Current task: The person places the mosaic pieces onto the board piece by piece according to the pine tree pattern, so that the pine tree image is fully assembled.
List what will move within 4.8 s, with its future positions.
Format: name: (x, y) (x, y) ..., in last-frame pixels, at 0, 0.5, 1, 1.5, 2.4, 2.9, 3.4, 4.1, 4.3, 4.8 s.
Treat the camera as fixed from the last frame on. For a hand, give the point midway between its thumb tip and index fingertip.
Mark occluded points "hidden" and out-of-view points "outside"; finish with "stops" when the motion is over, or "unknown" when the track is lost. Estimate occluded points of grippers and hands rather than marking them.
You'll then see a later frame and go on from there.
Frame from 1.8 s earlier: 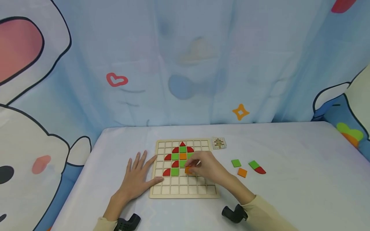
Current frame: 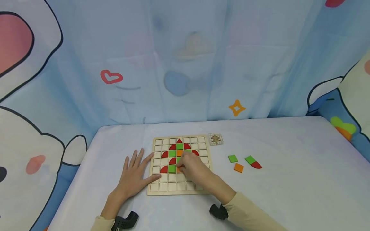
green square tile: (232, 158) (232, 158) (232, 158) (233, 158) (233, 159) (227, 161) (193, 167) (189, 168) stops
right hand: (189, 166) (194, 166) (228, 160) (238, 158) (240, 160) (233, 161) (201, 165) (197, 166) stops

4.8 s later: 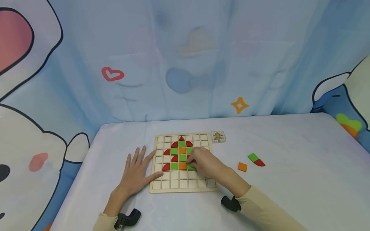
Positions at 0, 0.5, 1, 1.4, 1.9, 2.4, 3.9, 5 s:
red quarter-circle tile: (260, 163) (260, 163) (260, 163) (259, 163) (259, 162) (259, 162) (208, 167) (200, 166)
right hand: (199, 163) (200, 163) (207, 164) (242, 156) (267, 160) (266, 162) (214, 167) (207, 162)

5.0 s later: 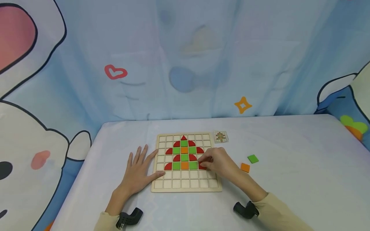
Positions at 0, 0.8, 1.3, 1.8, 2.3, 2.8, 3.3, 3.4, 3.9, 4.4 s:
green square tile: (253, 158) (253, 158) (253, 158) (252, 158) (252, 158) (251, 158) (251, 158) (252, 158) (250, 157) (221, 157)
right hand: (209, 163) (210, 164) (223, 161) (259, 156) (259, 158) (260, 158) (261, 158) (261, 158) (257, 157) (228, 156)

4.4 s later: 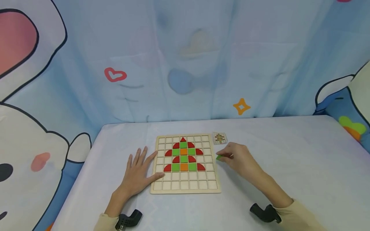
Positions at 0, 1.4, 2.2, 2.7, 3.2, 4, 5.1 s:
green square tile: (220, 158) (184, 176) stops
orange square tile: (244, 169) (244, 169) (244, 169) (244, 169) (244, 168) (245, 166) (188, 181)
right hand: (227, 157) (191, 173) (201, 173) (247, 163) (251, 168) (251, 166) (196, 178)

